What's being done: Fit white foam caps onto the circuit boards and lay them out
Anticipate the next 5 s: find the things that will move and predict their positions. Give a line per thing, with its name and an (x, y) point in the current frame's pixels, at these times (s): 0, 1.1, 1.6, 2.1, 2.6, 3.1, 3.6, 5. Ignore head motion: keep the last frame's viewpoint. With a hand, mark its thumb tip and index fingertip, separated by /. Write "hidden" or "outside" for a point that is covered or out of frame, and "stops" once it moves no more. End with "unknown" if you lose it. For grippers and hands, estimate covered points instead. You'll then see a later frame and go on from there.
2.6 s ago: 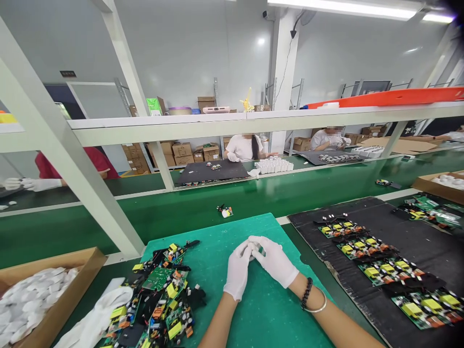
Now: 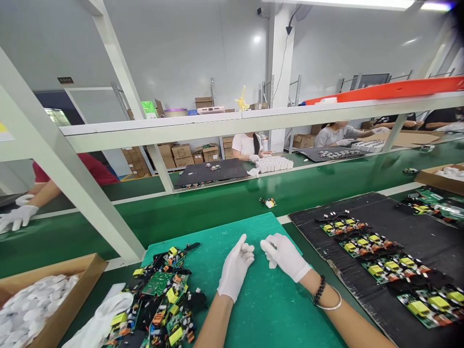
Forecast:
green circuit board with yellow components: hidden hidden hidden (238, 249) (250, 262) (238, 265) (240, 268) (242, 256)
left hand: (244, 243)/(247, 238) (235, 247)/(239, 240) (237, 258)/(239, 240) (234, 246)/(237, 239) (237, 245)/(240, 240) (226, 243)/(228, 240) (236, 245)/(234, 237) (239, 251)/(241, 237)
right hand: (262, 243)/(265, 253) (242, 256)/(236, 252) (131, 313)/(137, 285) (236, 256)/(236, 231) (246, 251)/(245, 249) (249, 251)/(247, 233) (245, 255)/(238, 243) (250, 245)/(248, 239)

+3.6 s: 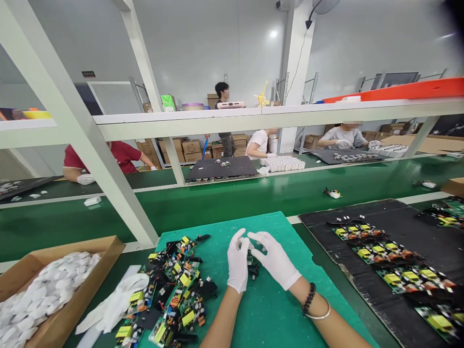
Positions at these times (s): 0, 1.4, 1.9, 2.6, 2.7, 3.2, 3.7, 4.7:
green circuit board with yellow components: (252, 261) (253, 250) (254, 255) (257, 254) (253, 253) (251, 253) stops
left hand: (248, 239)/(245, 231) (250, 244)/(253, 232) (251, 242)/(256, 235) (251, 238)/(258, 236) (249, 236)/(259, 237) (247, 236)/(257, 238) (244, 235)/(254, 236) (244, 239)/(252, 244)
right hand: (256, 249)/(250, 237) (263, 239)/(259, 234) (264, 236)/(261, 234) (268, 234)/(262, 234) (268, 233)/(261, 235) (263, 241)/(257, 240) (260, 242)/(263, 244) (253, 265)/(246, 236)

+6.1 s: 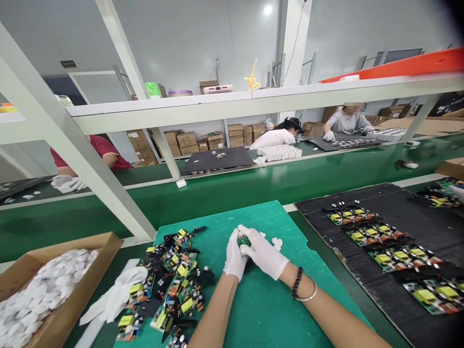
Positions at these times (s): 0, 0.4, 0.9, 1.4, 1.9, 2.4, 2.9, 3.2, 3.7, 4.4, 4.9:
right hand: (247, 248)/(241, 227) (248, 245)/(243, 228) (246, 241)/(245, 222) (245, 239)/(240, 227) (248, 236)/(243, 225) (247, 245)/(241, 226) (249, 234)/(242, 226) (246, 239)/(243, 227) (246, 241)/(244, 229) (249, 236)/(242, 230) (248, 238)/(242, 227)

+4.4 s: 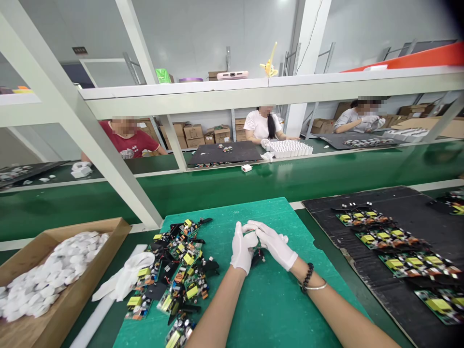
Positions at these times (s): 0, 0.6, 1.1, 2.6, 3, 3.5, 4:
left hand: (241, 222)/(253, 230) (241, 223)/(253, 229) (244, 221)/(257, 230) (246, 222)/(259, 226) (247, 221)/(261, 225) (247, 222)/(254, 226) (246, 223)/(253, 226)
right hand: (256, 230)/(248, 223) (254, 232)/(248, 221) (252, 236)/(248, 223) (252, 244)/(244, 225) (254, 241)/(245, 224) (257, 246)/(245, 224) (254, 236)/(244, 225)

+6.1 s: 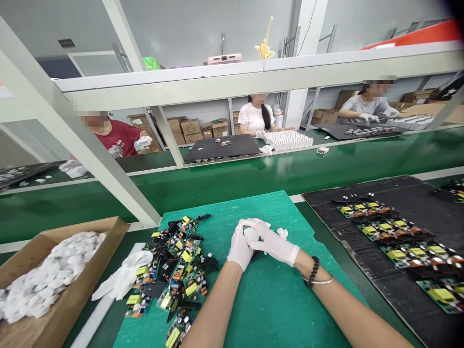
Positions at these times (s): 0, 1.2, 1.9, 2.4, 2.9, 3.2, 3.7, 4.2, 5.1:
green circuit board with yellow components: (252, 239) (248, 237) (250, 240) (254, 239) (252, 231) (256, 231) (257, 226) (258, 229) (253, 227)
white foam cap: (251, 234) hidden hidden hidden (252, 224) hidden hidden hidden hidden
white foam cap: (268, 224) (268, 224) (268, 224) (268, 224) (268, 224) (277, 219) (289, 211) hidden hidden
right hand: (253, 243)/(241, 223) (252, 235)/(241, 224) (251, 236)/(240, 226) (250, 234)/(244, 227) (269, 215)/(263, 206) (270, 226)/(267, 218) (294, 220)/(285, 213) unknown

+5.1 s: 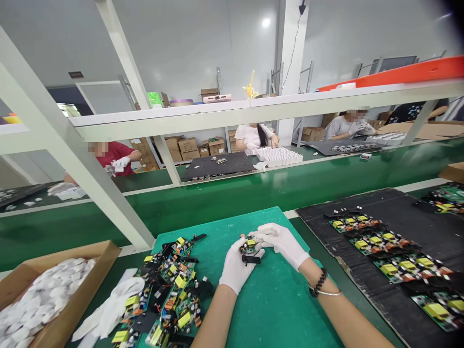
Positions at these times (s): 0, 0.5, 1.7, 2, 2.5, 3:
right hand: (261, 235)/(259, 231) (259, 238)/(258, 236) (274, 244)/(269, 245) (276, 245)/(269, 238) (276, 253)/(273, 255) (292, 246)/(286, 248)

